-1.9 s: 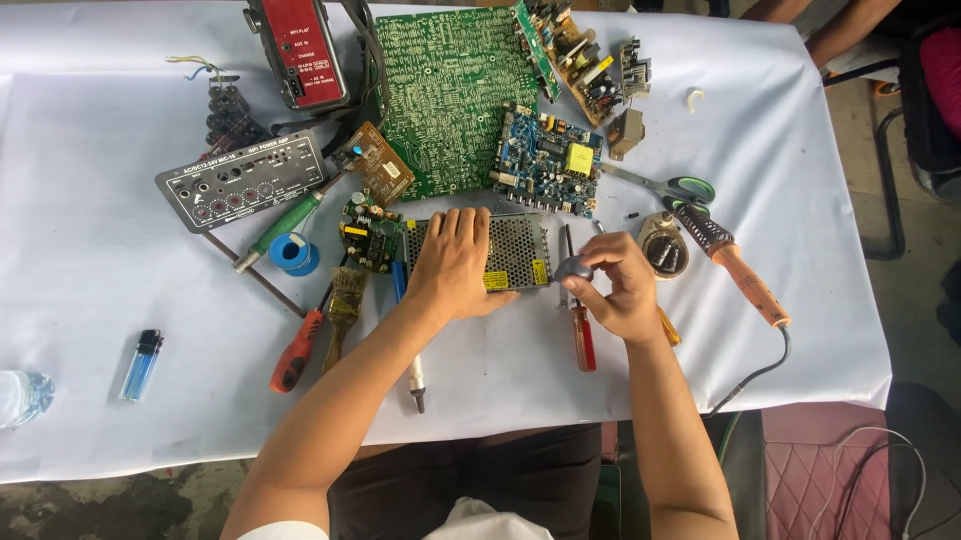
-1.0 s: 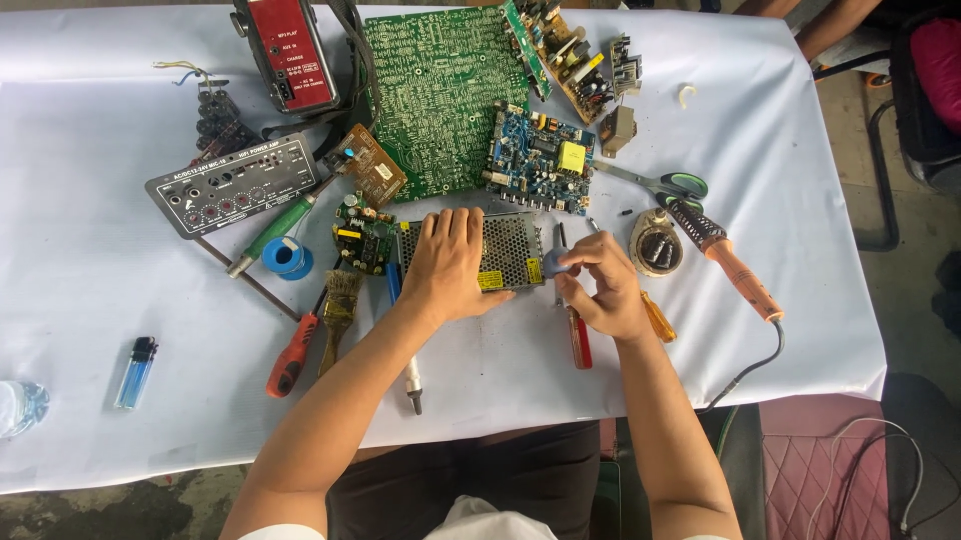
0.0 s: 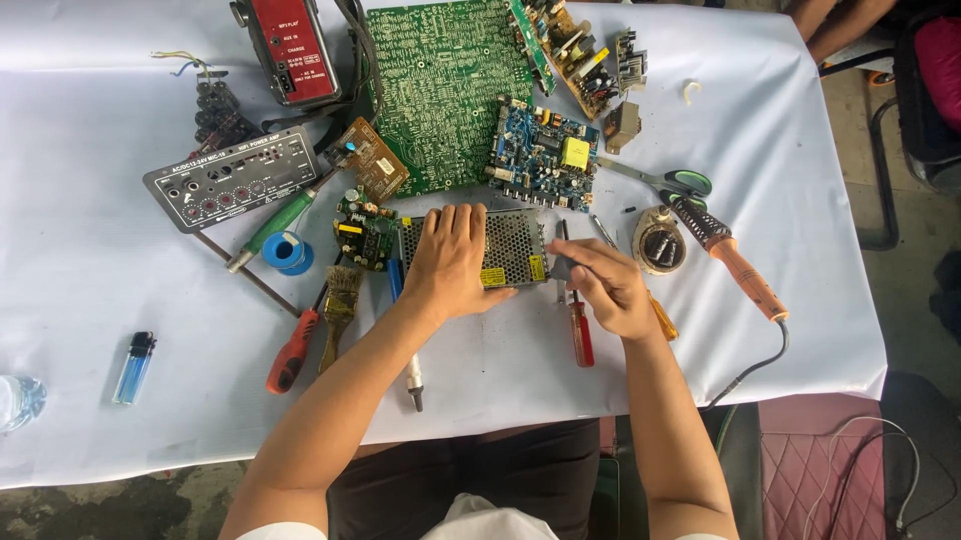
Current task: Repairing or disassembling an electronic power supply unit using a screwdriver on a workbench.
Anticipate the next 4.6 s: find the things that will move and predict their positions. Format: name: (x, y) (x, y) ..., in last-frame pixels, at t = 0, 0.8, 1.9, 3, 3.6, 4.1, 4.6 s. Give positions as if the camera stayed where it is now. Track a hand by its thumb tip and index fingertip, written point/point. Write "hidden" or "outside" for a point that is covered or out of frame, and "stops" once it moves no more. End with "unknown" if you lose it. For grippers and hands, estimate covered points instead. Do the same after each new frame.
grey-blue handled screwdriver: (565, 267) (564, 269) (562, 270) (564, 270) (570, 271) (563, 275) (590, 261)
right hand: (576, 264)/(554, 249) (559, 278)/(561, 253) (549, 280)/(563, 255) (574, 264)/(555, 256) (559, 270)/(548, 265) (555, 280)/(548, 268) (604, 262)/(593, 240)

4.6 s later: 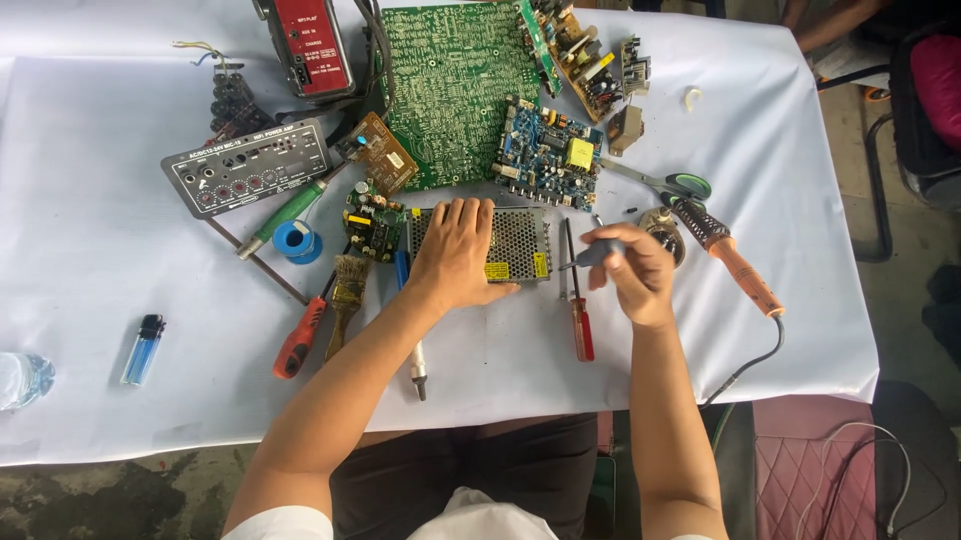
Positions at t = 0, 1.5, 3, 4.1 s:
perforated metal power supply: (480, 245) (478, 243) (488, 268) (486, 276)
grey-blue handled screwdriver: (595, 253) (606, 267) (587, 273) (579, 260)
left hand: (511, 291)/(488, 207) (525, 288)/(490, 192) (498, 331)/(505, 232) (506, 282)/(489, 225)
right hand: (608, 255)/(597, 234) (615, 230)/(590, 243) (566, 276)/(559, 267) (555, 253)/(552, 240)

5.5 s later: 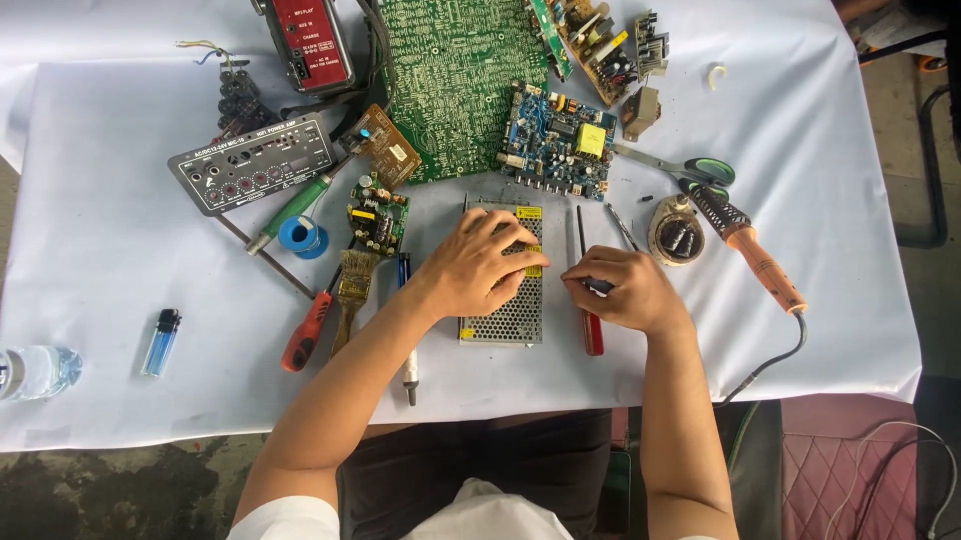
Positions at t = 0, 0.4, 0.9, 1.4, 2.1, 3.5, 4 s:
perforated metal power supply: (502, 273) (487, 275) (481, 272) (480, 273) (479, 275) (489, 299) (463, 294)
grey-blue handled screwdriver: (596, 283) (593, 287) (596, 282) (595, 284) (595, 287) (598, 307) (536, 273)
left hand: (520, 274)/(541, 265) (523, 269)/(519, 246) (541, 305)/(532, 278) (470, 372)/(540, 271) (494, 363)/(540, 270) (476, 378)/(530, 255) (460, 368)/(493, 267)
right hand: (568, 282)/(565, 282) (565, 283)/(560, 282) (568, 282)/(564, 278) (566, 290)/(559, 283) (564, 291)/(560, 289) (548, 312)/(542, 317) (493, 283)/(491, 291)

